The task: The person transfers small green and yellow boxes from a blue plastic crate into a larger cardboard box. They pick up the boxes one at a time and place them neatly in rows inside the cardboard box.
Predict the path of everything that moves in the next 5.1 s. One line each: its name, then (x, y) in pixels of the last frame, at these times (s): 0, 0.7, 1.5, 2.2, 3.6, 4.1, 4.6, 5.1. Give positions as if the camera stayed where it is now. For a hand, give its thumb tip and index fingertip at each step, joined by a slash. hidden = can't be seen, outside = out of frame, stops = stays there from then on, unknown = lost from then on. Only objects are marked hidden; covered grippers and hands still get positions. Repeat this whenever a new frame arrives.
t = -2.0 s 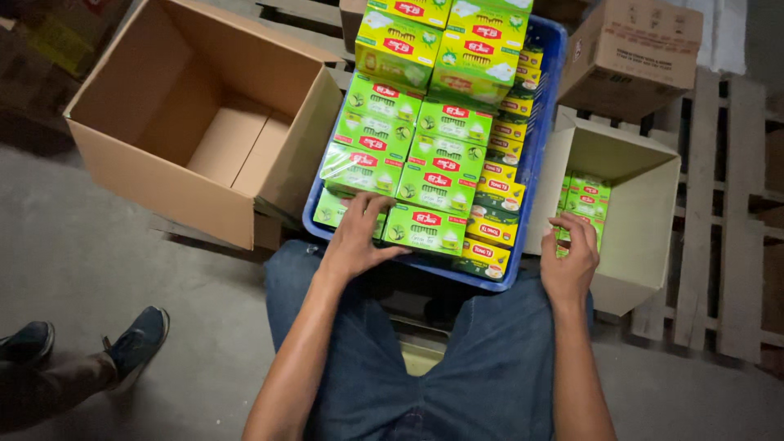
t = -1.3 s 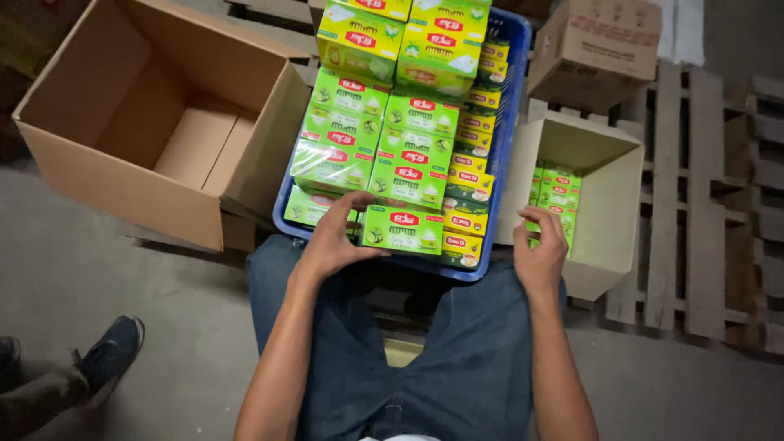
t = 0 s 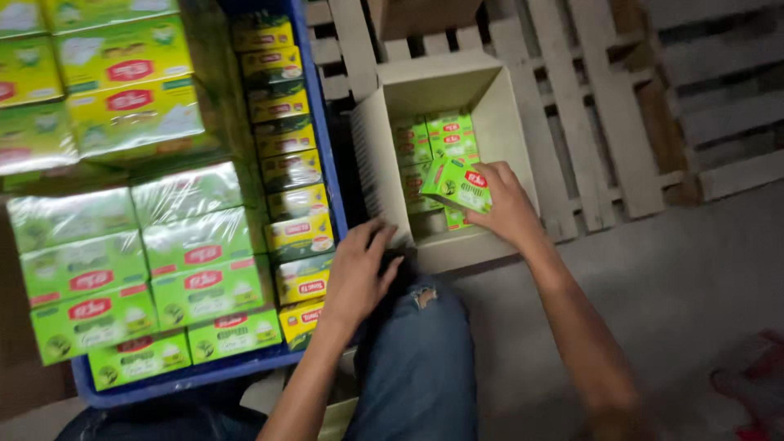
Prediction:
green tea box: (458, 185) (418, 230) (409, 242) (407, 232) stops
open cream cardboard box: (443, 162) (443, 162) (443, 162) (443, 162) (418, 170) (424, 168) stops
left hand: (398, 262)/(394, 229) (401, 261)/(396, 229) (398, 268)/(392, 238) (403, 267)/(398, 231) (390, 253)/(375, 232) (389, 256)/(381, 227) (391, 258)/(383, 227) (417, 249)/(397, 228)
right hand: (465, 220)/(471, 170) (415, 243)/(405, 203) (416, 232)/(414, 230) (447, 192)/(439, 178) (496, 205)/(499, 198) (504, 207)/(506, 199) (504, 203)/(504, 197) (493, 206)/(515, 185)

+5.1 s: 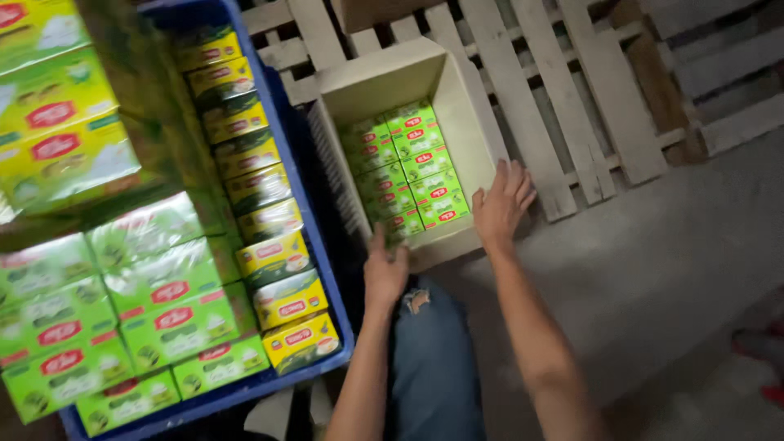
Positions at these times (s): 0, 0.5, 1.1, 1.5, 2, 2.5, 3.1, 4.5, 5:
green tea box: (67, 374) (67, 374) (67, 374) (60, 381) (16, 425) (68, 437) (390, 273) (409, 116) (407, 110)
left hand: (405, 247)/(385, 227) (290, 412)/(294, 354) (125, 395)/outside (94, 400)/outside outside outside (361, 307)/(356, 242) (402, 255)/(384, 219) (392, 252)/(383, 225)
right hand: (482, 190)/(502, 166) (347, 263)/(344, 237) (318, 297)/(318, 281) (320, 292)/(319, 278) (322, 296)/(319, 285) (361, 287)/(349, 273) (436, 300)/(427, 235) (426, 127)/(409, 114) (422, 123)/(413, 109)

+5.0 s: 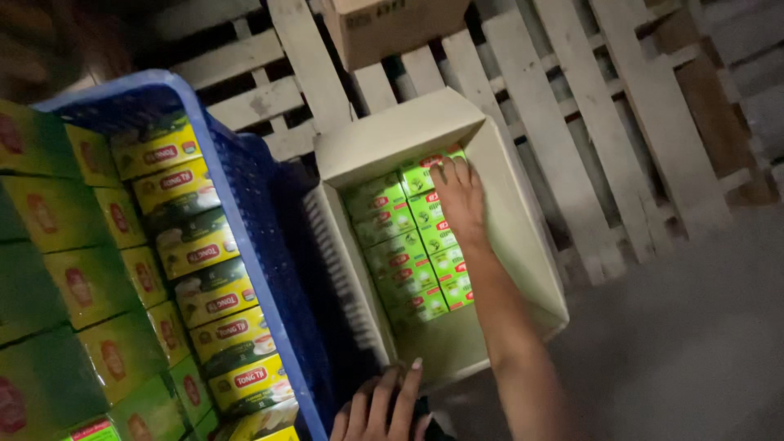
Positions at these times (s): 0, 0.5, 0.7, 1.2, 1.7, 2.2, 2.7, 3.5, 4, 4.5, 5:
green tea box: outside outside outside outside outside outside outside outside outside outside (461, 264)
left hand: (432, 409)/(416, 364) (434, 408)/(418, 362) (430, 412)/(415, 364) outside outside outside outside outside outside outside/(388, 437) outside/(394, 396)
right hand: (448, 185)/(438, 169) (448, 201)/(446, 194) (440, 225)/(440, 199) (423, 350)/(413, 320) outside outside outside outside outside outside/(437, 408) (482, 282)/(461, 240)

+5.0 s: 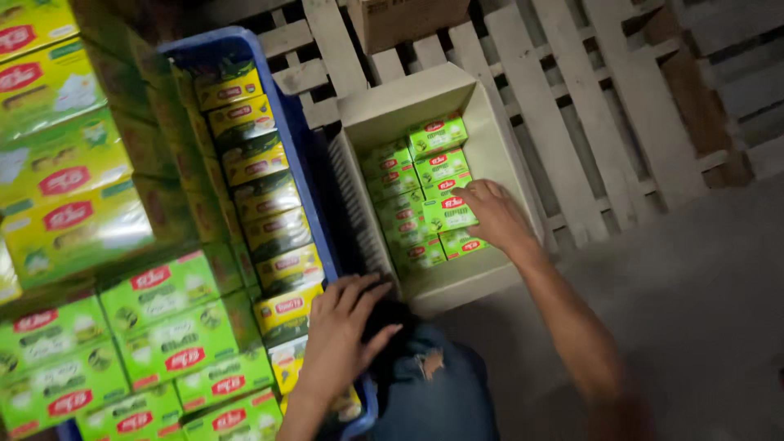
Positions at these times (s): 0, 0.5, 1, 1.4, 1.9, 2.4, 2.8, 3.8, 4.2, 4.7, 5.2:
green tea box: (451, 211) (440, 167) (438, 166) (438, 166) (440, 158) stops
green tea box: (61, 390) (61, 390) (61, 390) (61, 390) (61, 390) (61, 390) (61, 390) (76, 368) (79, 378) outside (224, 421)
left hand: (399, 327)/(388, 285) (399, 329)/(387, 289) (394, 315)/(384, 283) (395, 313)/(384, 281) (393, 320)/(384, 285) (328, 357)/(340, 328) outside/(215, 429) (109, 391)/outside (96, 405)/outside outside (225, 434)/(145, 408)
right hand: (470, 232)/(453, 193) (473, 177)/(444, 152) (480, 178)/(439, 147) (469, 183)/(438, 150) (456, 186)/(438, 162) (375, 303)/(360, 270) (343, 356)/(336, 328) (321, 375)/(320, 348) (321, 375)/(322, 348) (323, 382)/(321, 352) (384, 357)/(375, 335)

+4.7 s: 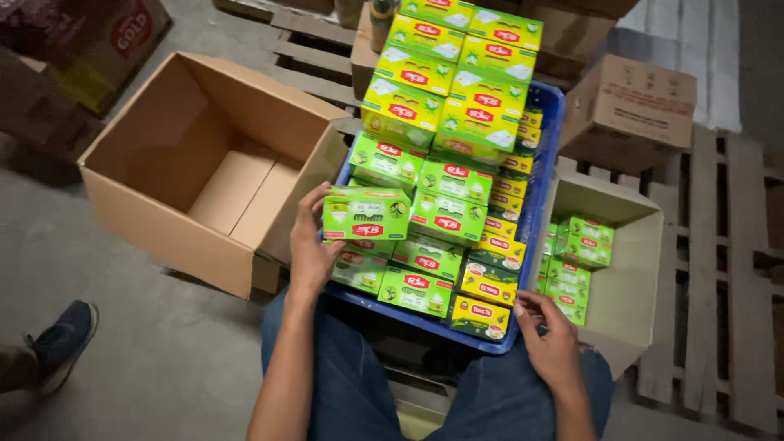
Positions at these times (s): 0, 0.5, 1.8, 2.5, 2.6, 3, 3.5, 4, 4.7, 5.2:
green tea box: (366, 216) (509, 273) (586, 280) (585, 272) stops
left hand: (346, 243)/(331, 191) (468, 290)/(478, 236) (570, 302)/(579, 268) (562, 304)/(572, 272) (561, 305)/(572, 272) (563, 306)/(573, 275) (564, 303)/(573, 277) (569, 298)/(576, 279) (424, 287)/(429, 264) (422, 248)/(419, 205)
right hand: (520, 309)/(518, 295) (580, 317)/(579, 302) (584, 310)/(589, 274) (590, 291)/(579, 257) (593, 294)/(578, 256) (589, 296)/(575, 258) (591, 296)/(576, 257) (575, 310)/(575, 299) (530, 308)/(526, 299) (499, 312)/(513, 326)

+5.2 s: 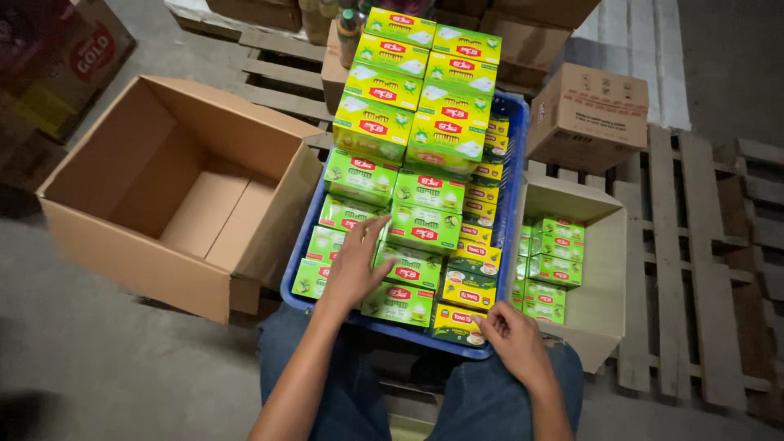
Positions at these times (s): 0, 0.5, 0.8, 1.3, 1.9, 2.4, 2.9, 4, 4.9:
green tea box: (424, 228) (424, 228) (423, 231) (421, 237) (463, 255) (565, 293) (555, 288) (550, 294) (546, 294)
left hand: (396, 261)/(391, 218) (406, 255)/(398, 204) (401, 255)/(398, 214) (383, 253)/(398, 214) (439, 281)/(430, 235) (522, 310)/(549, 264) (530, 301)/(565, 254) (542, 299)/(551, 274) (541, 297)/(548, 275)
right hand: (477, 320)/(491, 333) (465, 320)/(478, 331) (464, 317)/(472, 325) (470, 315)/(476, 323) (520, 315)/(517, 314) (593, 329)/(601, 281) (552, 313)/(560, 273) (567, 303)/(552, 270) (557, 306)/(551, 290)

